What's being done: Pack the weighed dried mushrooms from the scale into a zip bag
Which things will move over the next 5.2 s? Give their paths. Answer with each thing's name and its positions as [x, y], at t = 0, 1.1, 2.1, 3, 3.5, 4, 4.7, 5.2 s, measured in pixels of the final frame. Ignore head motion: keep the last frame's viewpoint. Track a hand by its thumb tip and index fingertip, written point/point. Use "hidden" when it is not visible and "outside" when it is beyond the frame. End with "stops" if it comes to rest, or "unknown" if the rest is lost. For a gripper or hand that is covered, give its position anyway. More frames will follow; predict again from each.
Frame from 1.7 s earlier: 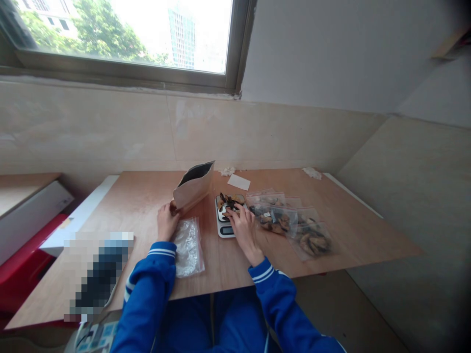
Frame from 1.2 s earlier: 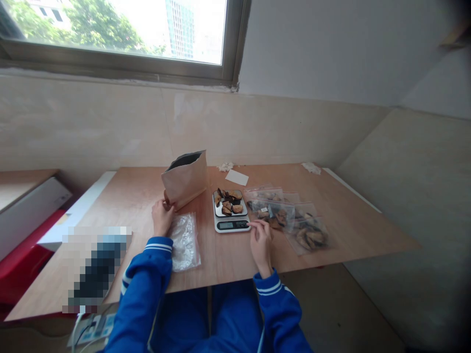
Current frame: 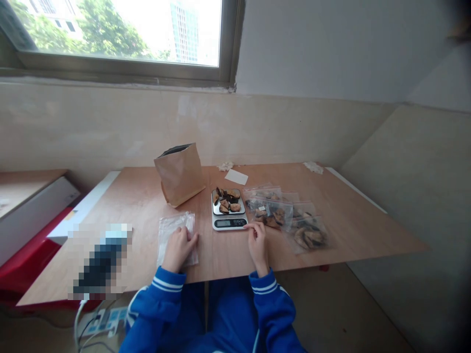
clear zip bag: [178, 235] [193, 222] [200, 224] [201, 223] [203, 226] [203, 224] [198, 224] [193, 223]
dried mushroom pieces: [227, 201] [223, 199] [222, 195] [223, 197] [221, 196] [212, 204] [217, 195] [215, 196]
left hand: [196, 234]/[188, 240] [185, 208]/[185, 222] [190, 209]/[195, 214] [187, 212]/[194, 204] [191, 214]/[197, 205] [188, 214]/[193, 205] [182, 217]/[187, 205] [175, 216]/[180, 204]
right hand: [253, 228]/[245, 228] [220, 204]/[230, 192] [226, 188]/[228, 186] [229, 204]/[228, 197] [228, 199]/[226, 201] [212, 196]/[204, 197] [211, 207]/[208, 201] [210, 201]/[213, 190]

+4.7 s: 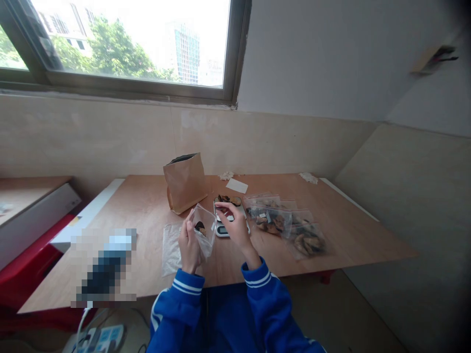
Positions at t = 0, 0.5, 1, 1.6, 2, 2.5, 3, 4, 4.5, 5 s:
clear zip bag: [202, 229] [197, 229] [197, 230] [203, 230] [202, 230] [204, 232] [206, 235] [215, 226] [218, 236] [218, 230]
dried mushroom pieces: [223, 201] [218, 203] [221, 204] [203, 228] [203, 229] [204, 231] [206, 231] [218, 230] [220, 241] [218, 236]
left hand: [189, 221]/[193, 210] [183, 220]/[187, 210] [183, 221]/[187, 210] [188, 222]/[187, 211] [187, 222]/[190, 212] [188, 223]/[191, 212] [192, 223]/[197, 214] [196, 222]/[190, 214] [197, 222]/[199, 224] [199, 221]/[203, 221]
right hand: [217, 212]/[214, 206] [212, 208]/[216, 197] [219, 199]/[216, 200] [211, 197]/[203, 195] [228, 205]/[228, 201] [231, 198]/[229, 200] [197, 210]/[196, 212] [228, 219]/[217, 216] [242, 218]/[225, 223] [237, 221]/[229, 220]

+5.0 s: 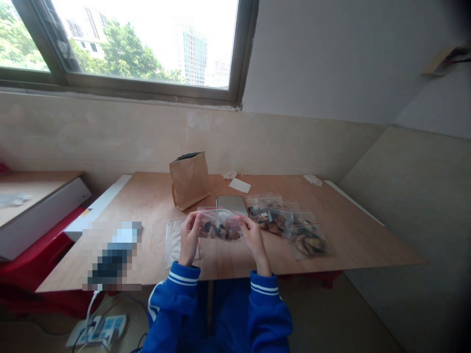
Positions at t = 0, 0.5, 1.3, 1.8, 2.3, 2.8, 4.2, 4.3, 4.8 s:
left hand: [202, 215]/[206, 216] [198, 214]/[199, 218] [193, 215]/[194, 217] [192, 216]/[194, 216] [195, 214]/[198, 219] [204, 221]/[204, 225] [202, 216]/[203, 221] [207, 218]/[207, 222] [207, 219]/[207, 225]
right hand: [238, 217]/[230, 217] [241, 215]/[232, 211] [239, 216]/[234, 220] [234, 217]/[230, 217] [243, 214]/[232, 215] [249, 217]/[242, 219] [240, 217]/[236, 216] stops

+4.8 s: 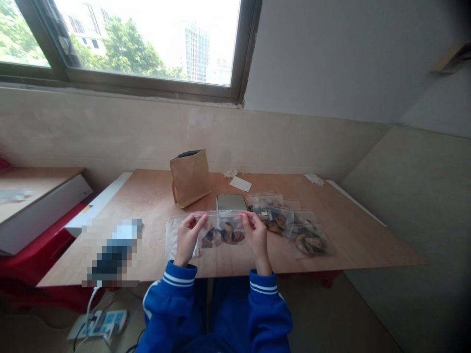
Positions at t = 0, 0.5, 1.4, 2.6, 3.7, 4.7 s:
clear zip bag: [222, 229] [221, 226] [223, 227] [222, 230] [216, 237] [216, 236]
dried mushroom pieces: [222, 235] [221, 230] [223, 231] [221, 235] [216, 241] [215, 241]
left hand: [207, 217]/[206, 223] [205, 216]/[206, 218] [214, 220]/[213, 219] [218, 222]/[217, 222] [212, 227]/[213, 226] [215, 225]/[216, 225]
right hand: [244, 215]/[240, 216] [239, 215]/[235, 217] [239, 216]/[237, 217] [227, 221]/[225, 223] [222, 225]/[221, 225] [220, 224]/[219, 225]

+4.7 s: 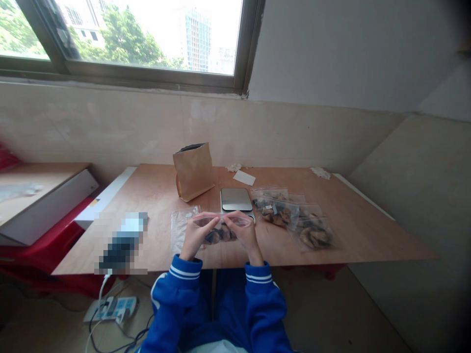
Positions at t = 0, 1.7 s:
dried mushroom pieces: [219, 234] [231, 235]
right hand: [224, 218]/[224, 218] [259, 207]/[246, 220]

